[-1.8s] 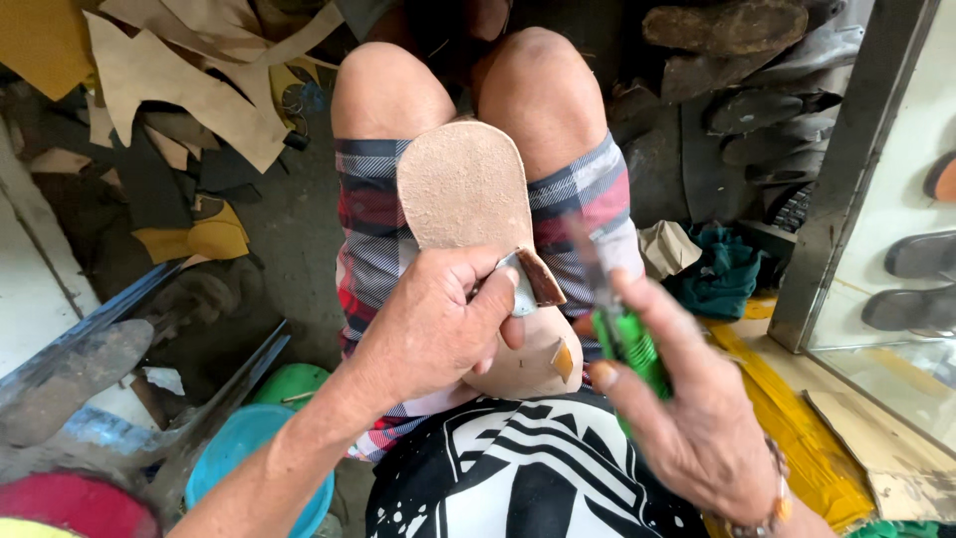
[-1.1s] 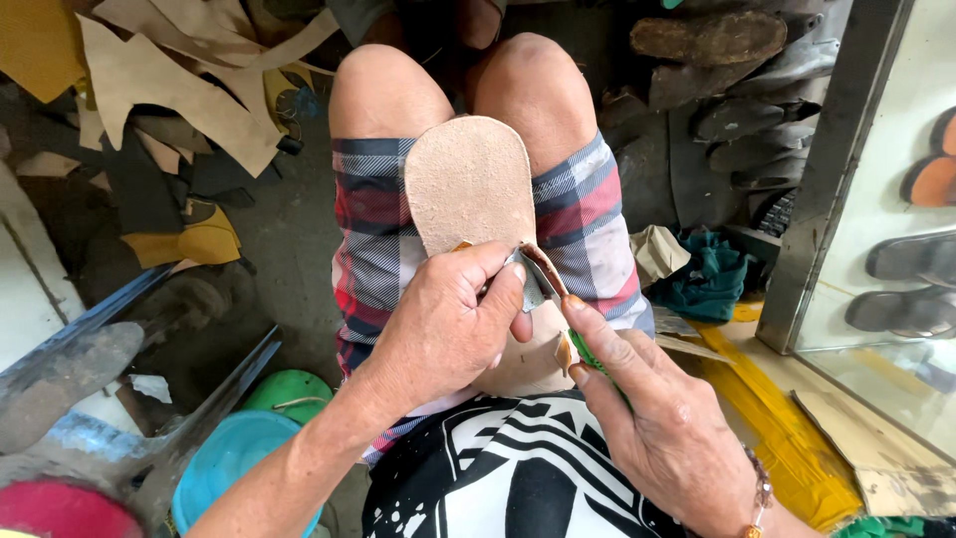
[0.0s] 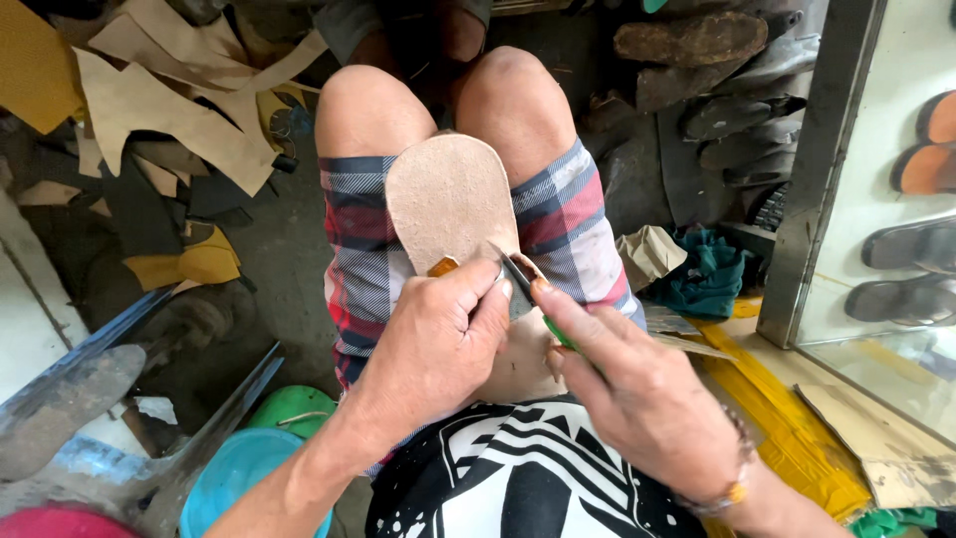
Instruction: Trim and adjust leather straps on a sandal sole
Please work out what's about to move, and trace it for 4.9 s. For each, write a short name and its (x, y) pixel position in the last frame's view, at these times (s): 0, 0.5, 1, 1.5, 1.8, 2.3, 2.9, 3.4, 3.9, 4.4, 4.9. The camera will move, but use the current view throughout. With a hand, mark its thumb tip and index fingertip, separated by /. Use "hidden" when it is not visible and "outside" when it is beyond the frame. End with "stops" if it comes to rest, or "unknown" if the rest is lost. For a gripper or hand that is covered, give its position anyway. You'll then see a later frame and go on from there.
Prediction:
green utility knife: (550, 317) (564, 220) (580, 214) (590, 240) (577, 243) (582, 229) (588, 235) (587, 238) (640, 312) (590, 374) (578, 370)
pale gray lining scrap: (515, 293) (507, 286) (499, 289) (498, 275) (500, 280) (500, 286) hidden hidden hidden hidden hidden
left hand: (505, 285)/(485, 318) (491, 280)/(473, 302) (476, 289)/(454, 315) (514, 299)/(474, 308) (495, 296)/(474, 307) (487, 298)/(464, 313) (502, 290)/(516, 282) (497, 292)/(519, 272) (500, 289)/(510, 284) (519, 283)/(520, 274) (530, 266)/(527, 267)
right hand: (562, 358)/(541, 290) (524, 269)/(549, 173) (539, 258)/(566, 184) (552, 305)/(582, 190) (535, 290)/(567, 196) (542, 280)/(570, 196) (545, 283)/(569, 186) (543, 281)/(564, 195) (613, 351)/(637, 253) (581, 410)/(578, 323) (573, 404)/(575, 322)

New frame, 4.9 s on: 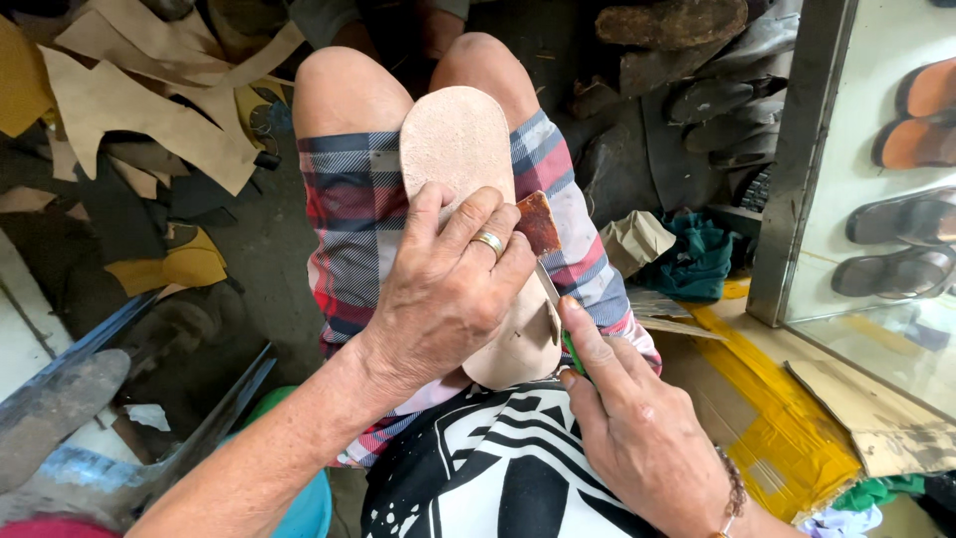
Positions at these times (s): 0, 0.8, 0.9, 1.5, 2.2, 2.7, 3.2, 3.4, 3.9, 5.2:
green utility knife: (572, 350) (566, 331) (579, 342) (583, 199) (591, 186) (595, 219) (567, 211) (577, 204) (587, 196) (547, 302)
pale gray lining scrap: hidden hidden hidden hidden (508, 256) (496, 254) (481, 247) (475, 244) (490, 255) (491, 255)
left hand: (520, 242)/(516, 245) (526, 238)/(527, 242) (524, 241)/(525, 243) (514, 270)/(517, 265) (492, 294)/(488, 299) (475, 286)/(487, 274) (496, 296)/(511, 270) (502, 296)/(505, 290) (495, 298)/(496, 300) (470, 233)/(460, 228)
right hand: (568, 384)/(568, 301) (564, 362)/(566, 285) (577, 373)/(568, 296) (542, 246)/(570, 172) (547, 235)/(573, 172) (546, 267)/(580, 190) (520, 266)/(558, 170) (531, 259)/(560, 174) (542, 253)/(571, 178) (543, 330)/(532, 258)

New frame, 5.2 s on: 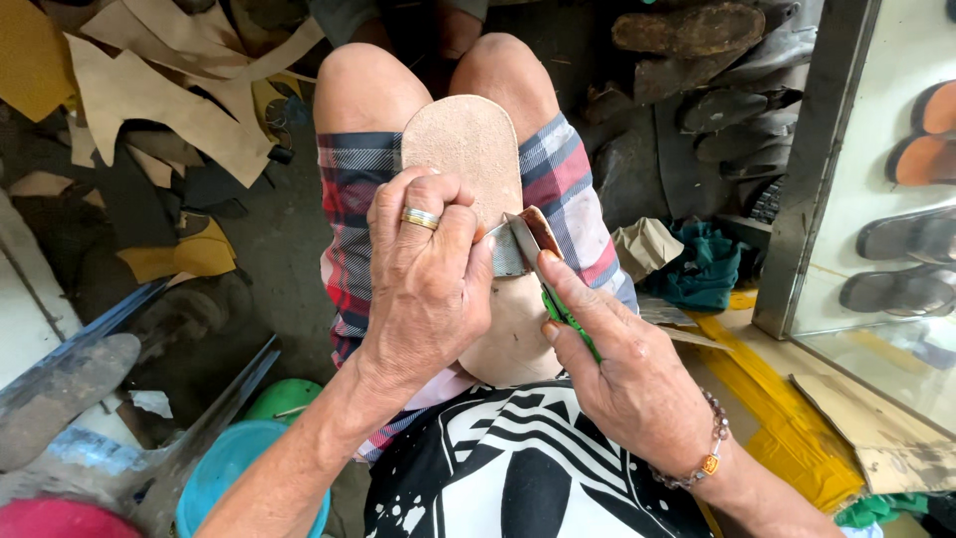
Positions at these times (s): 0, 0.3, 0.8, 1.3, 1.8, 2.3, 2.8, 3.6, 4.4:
tan sandal with orange straps on a shoe last: (482, 239) (483, 243) (482, 247) (483, 247) (488, 249) (488, 249) (477, 249) (478, 252) (473, 259)
green utility knife: (557, 302) (554, 307) (556, 332) (558, 334) (569, 333) (632, 268) (563, 233) (538, 211) (606, 309)
pale gray lining scrap: (505, 253) (507, 254) (506, 259) (502, 259) (353, 201) hidden hidden (313, 311) (313, 311)
left hand: (484, 230)/(475, 225) (481, 233)/(475, 225) (476, 236)/(473, 244) (473, 238)/(475, 236) (309, 179)/(311, 196) (282, 301)/(286, 289) (461, 281)/(433, 300) (496, 282)/(470, 280) (484, 265)/(465, 220)
right hand: (553, 330)/(544, 258) (555, 339)/(544, 266) (563, 358)/(548, 287) (571, 372)/(555, 302) (588, 382)/(569, 317) (592, 302)/(611, 237) (521, 274)/(543, 208) (498, 252)/(537, 185) (589, 352)/(576, 292)

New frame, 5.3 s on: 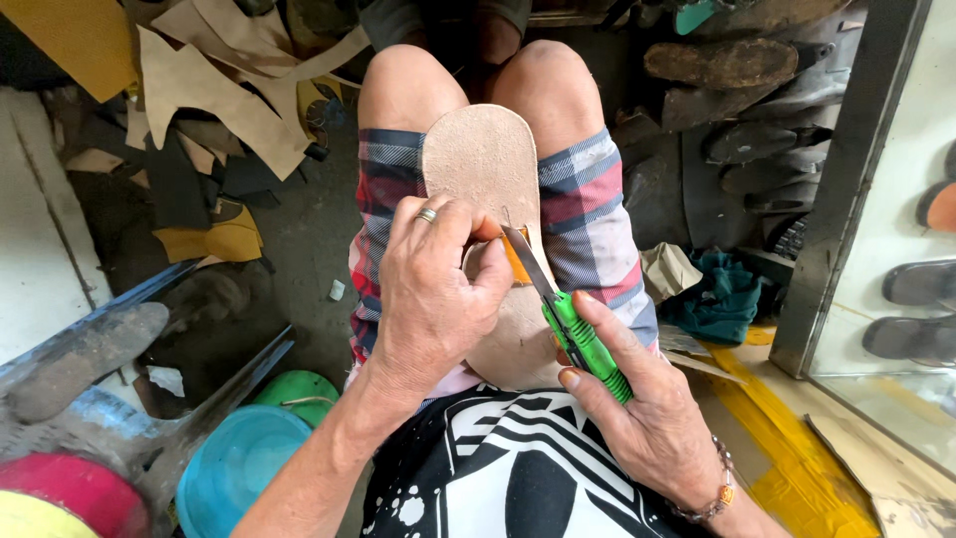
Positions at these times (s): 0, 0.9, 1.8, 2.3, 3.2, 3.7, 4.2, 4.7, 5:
green utility knife: (569, 321) (543, 307) (531, 294) (539, 306) (533, 305) (708, 185) outside outside outside
left hand: (485, 242)/(483, 243) (477, 240)/(478, 247) (478, 239)/(476, 248) (478, 243)/(476, 256) (478, 246)/(476, 258) (482, 248)/(480, 254) (504, 249)/(491, 231) (492, 241)/(487, 234) (485, 241)/(480, 239)
right hand: (570, 379)/(581, 299) (554, 361)/(557, 287) (544, 342)/(544, 264) (554, 365)/(554, 289) (550, 355)/(548, 275) (722, 236)/(783, 101) outside outside outside

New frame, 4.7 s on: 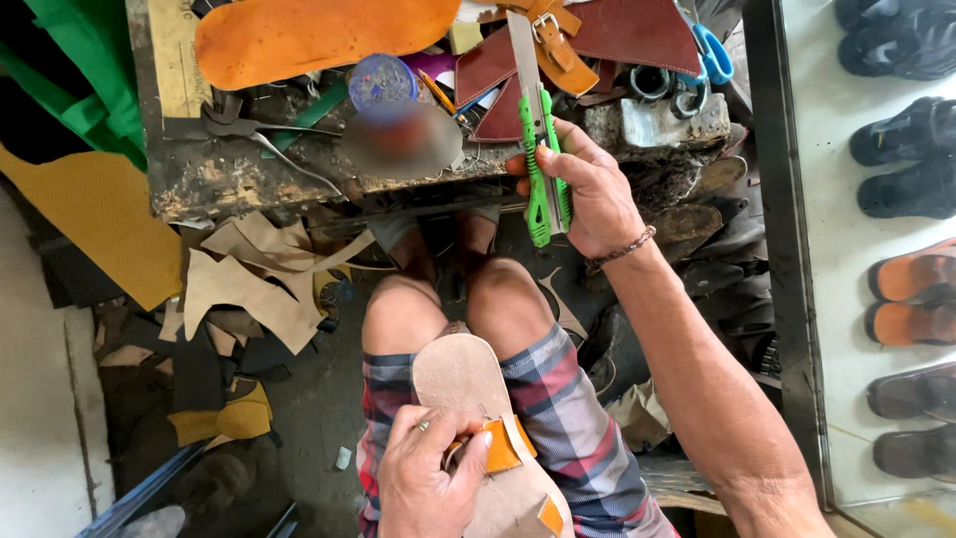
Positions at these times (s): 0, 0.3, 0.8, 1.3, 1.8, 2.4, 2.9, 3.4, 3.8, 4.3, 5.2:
green utility knife: (536, 134) (564, 163) (651, 172) (667, 188) (666, 192) (484, 18) (489, 50) hidden hidden hidden hidden
blue-handled scissors: (702, 42) (702, 42) (702, 42) (702, 42) (702, 42) (702, 42) (693, 18) (798, 187) outside outside (542, 522)
left hand: (481, 436)/(477, 431) (475, 436)/(471, 434) (481, 432)/(475, 428) (481, 435)/(475, 431) (495, 441)/(474, 450) (476, 436)/(475, 442) (487, 435)/(485, 430) (475, 453)/(475, 414) (482, 448)/(484, 409) (486, 449)/(480, 423) (481, 455)/(461, 436)
right hand: (538, 152)/(529, 121) (557, 181)/(566, 152) (663, 208)/(662, 139) (677, 224)/(678, 148) (676, 228)/(678, 159) (525, 51)/outside (680, 58)/(699, 30) (844, 235)/(799, 204) outside outside outside

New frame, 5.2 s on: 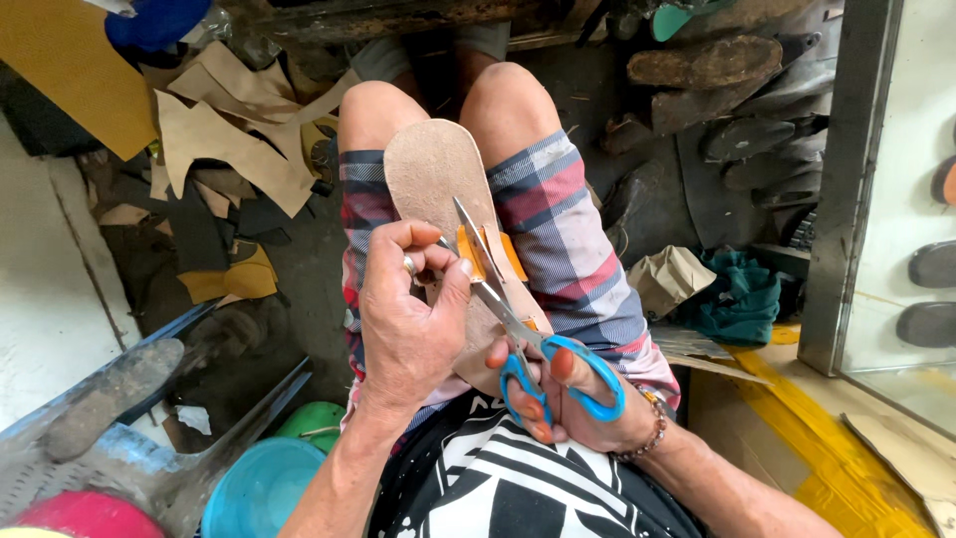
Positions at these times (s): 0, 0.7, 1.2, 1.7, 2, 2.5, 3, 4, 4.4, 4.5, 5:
tan sandal with orange straps on a shoe last: (462, 262) (459, 261) (458, 262) (456, 263) (458, 260) (458, 262) (466, 252) (444, 330) (414, 328) (452, 313) (575, 260)
blue-handled scissors: (527, 338) (530, 338) (526, 344) (527, 333) (526, 330) (523, 322) (680, 245) (582, 361) (562, 296) (621, 180) (441, 42)
small orange leather offcut: hidden hidden hidden hidden hidden (474, 286) (293, 297) hidden hidden hidden hidden
left hand: (459, 262)/(434, 239) (462, 270)/(431, 242) (459, 275)/(428, 252) (459, 278)/(426, 253) (460, 279)/(441, 268) (461, 283)/(447, 276) (275, 286)/(274, 274) (403, 278)/(371, 209) (268, 281)/(277, 230) (277, 295)/(287, 254) (507, 376)/(527, 374)
right hand: (565, 355)/(492, 364) (570, 362)/(497, 368) (561, 377)/(497, 372) (552, 369)/(500, 366) (557, 366)/(502, 367) (542, 353)/(502, 359) (751, 299)/(628, 288) (559, 417)/(567, 334) (567, 365)/(557, 286) (595, 298)/(585, 197) (508, 112)/(444, 80)

